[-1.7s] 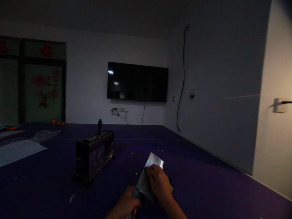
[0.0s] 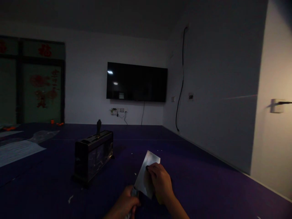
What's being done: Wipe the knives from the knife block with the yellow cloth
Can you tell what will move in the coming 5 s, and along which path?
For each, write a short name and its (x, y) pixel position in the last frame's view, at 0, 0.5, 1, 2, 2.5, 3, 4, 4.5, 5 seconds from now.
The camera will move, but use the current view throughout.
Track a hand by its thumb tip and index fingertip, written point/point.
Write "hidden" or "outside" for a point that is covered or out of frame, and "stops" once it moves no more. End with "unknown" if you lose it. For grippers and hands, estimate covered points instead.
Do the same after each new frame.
steel cleaver with patterned handle: (145, 178) (137, 169) (133, 168) (100, 120) (95, 123) (94, 123) (106, 121) (108, 126) (108, 126)
yellow cloth with black edge: (157, 193) (165, 185) (169, 186) (157, 193) stops
black-handled honing steel: (99, 127) (99, 127) (99, 127) (99, 127) (99, 127) (99, 127) (99, 127) (99, 127) (98, 121)
left hand: (139, 203)/(139, 194) (136, 193)/(136, 192) (133, 186)/(131, 191) (87, 111)/(89, 110) (81, 113)/(84, 114) (88, 107)/(89, 110) (108, 130)/(108, 135) (105, 126)/(105, 114) (104, 107)/(98, 113)
right hand: (151, 170)/(145, 170) (142, 180)/(137, 182) (149, 173)/(143, 174) (151, 173)/(146, 173) (152, 172)/(147, 173) (152, 173)/(147, 173) (152, 174)/(146, 175) stops

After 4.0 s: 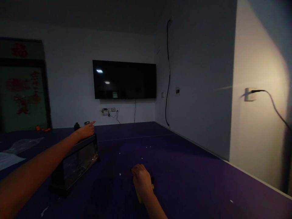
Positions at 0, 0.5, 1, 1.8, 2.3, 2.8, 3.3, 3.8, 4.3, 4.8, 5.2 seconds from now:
yellow cloth with black edge: (139, 191) (139, 192) (139, 191) (136, 179) (128, 177) (123, 182) (131, 191) (131, 194) (131, 191) (127, 197) (127, 199)
black-handled honing steel: (77, 127) (77, 127) (73, 125) (121, 178) (125, 174) (125, 173) (129, 172) (127, 171) (123, 175) stops
left hand: (90, 133)/(91, 137) (85, 128)/(85, 117) (80, 109)/(75, 116) (134, 217)/(140, 208) (132, 216)/(136, 211) (130, 209)/(137, 200) (120, 191)/(125, 184) (126, 189)/(127, 193) (124, 189)/(126, 196) (125, 192)/(126, 202) (126, 194)/(126, 202)
right hand: (135, 172)/(130, 174) (135, 172)/(130, 174) (135, 172)/(130, 174) (133, 168)/(135, 168) (134, 162)/(125, 172) (128, 173)/(126, 176) (131, 167)/(131, 171) (126, 170)/(127, 175) (134, 168)/(127, 175) (123, 181)/(120, 181) (121, 184)/(119, 187)

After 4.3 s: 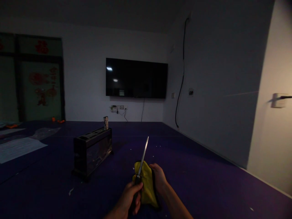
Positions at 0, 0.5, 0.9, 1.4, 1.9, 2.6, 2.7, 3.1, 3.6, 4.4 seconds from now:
yellow cloth with black edge: (147, 184) (146, 190) (145, 191) (145, 191) (145, 191) (145, 191) (145, 191) (145, 191) (145, 189) (148, 185)
left hand: (142, 182)/(142, 189) (143, 184)/(143, 194) (143, 187)/(142, 194) (143, 187)/(142, 194) (142, 187)/(141, 195) (143, 188)/(143, 194) (143, 187)/(142, 194) (142, 188)/(143, 193) (144, 186)/(144, 194) (145, 188)/(143, 194)
right hand: (149, 164)/(143, 169) (141, 174)/(137, 174) (140, 177)/(137, 179) (140, 176)/(138, 179) (140, 176)/(137, 177) (140, 175)/(136, 178) (140, 174)/(136, 179) (139, 173)/(135, 176) (140, 168)/(137, 174) (147, 163)/(144, 167)

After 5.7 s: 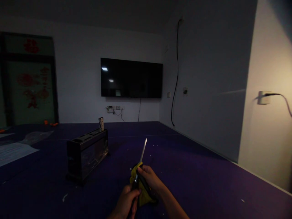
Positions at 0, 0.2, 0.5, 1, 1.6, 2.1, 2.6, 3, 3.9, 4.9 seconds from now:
yellow cloth with black edge: (143, 187) (143, 188) (142, 188) (142, 188) (145, 184) (146, 183) (145, 186) (144, 189) (144, 187) (147, 182)
black-handled honing steel: (139, 168) (138, 169) (138, 169) (138, 168) (142, 171) (142, 171) (140, 170) (140, 169) (141, 170) (144, 173)
right hand: (138, 168)/(135, 174) (137, 169)/(134, 175) (136, 170)/(133, 175) (136, 169)/(135, 176) (144, 163)/(143, 170) (144, 163)/(143, 169) unknown

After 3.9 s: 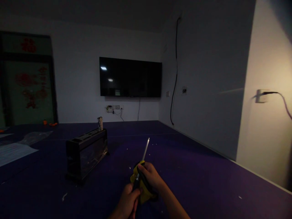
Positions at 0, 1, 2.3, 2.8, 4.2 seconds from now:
right hand: (138, 165)/(138, 171) (146, 159)/(144, 166) (137, 165)/(139, 173) (134, 169)/(134, 177) unknown

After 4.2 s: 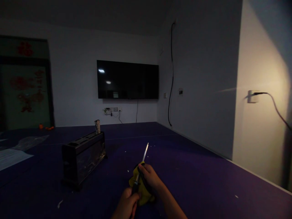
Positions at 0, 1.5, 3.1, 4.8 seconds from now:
yellow cloth with black edge: hidden (146, 182) (145, 184) (156, 174)
black-handled honing steel: (139, 172) (142, 174) (141, 173) (151, 181)
left hand: (140, 191)/(139, 198) (142, 194)/(139, 199) (141, 193)/(139, 200) (145, 206)/(142, 204)

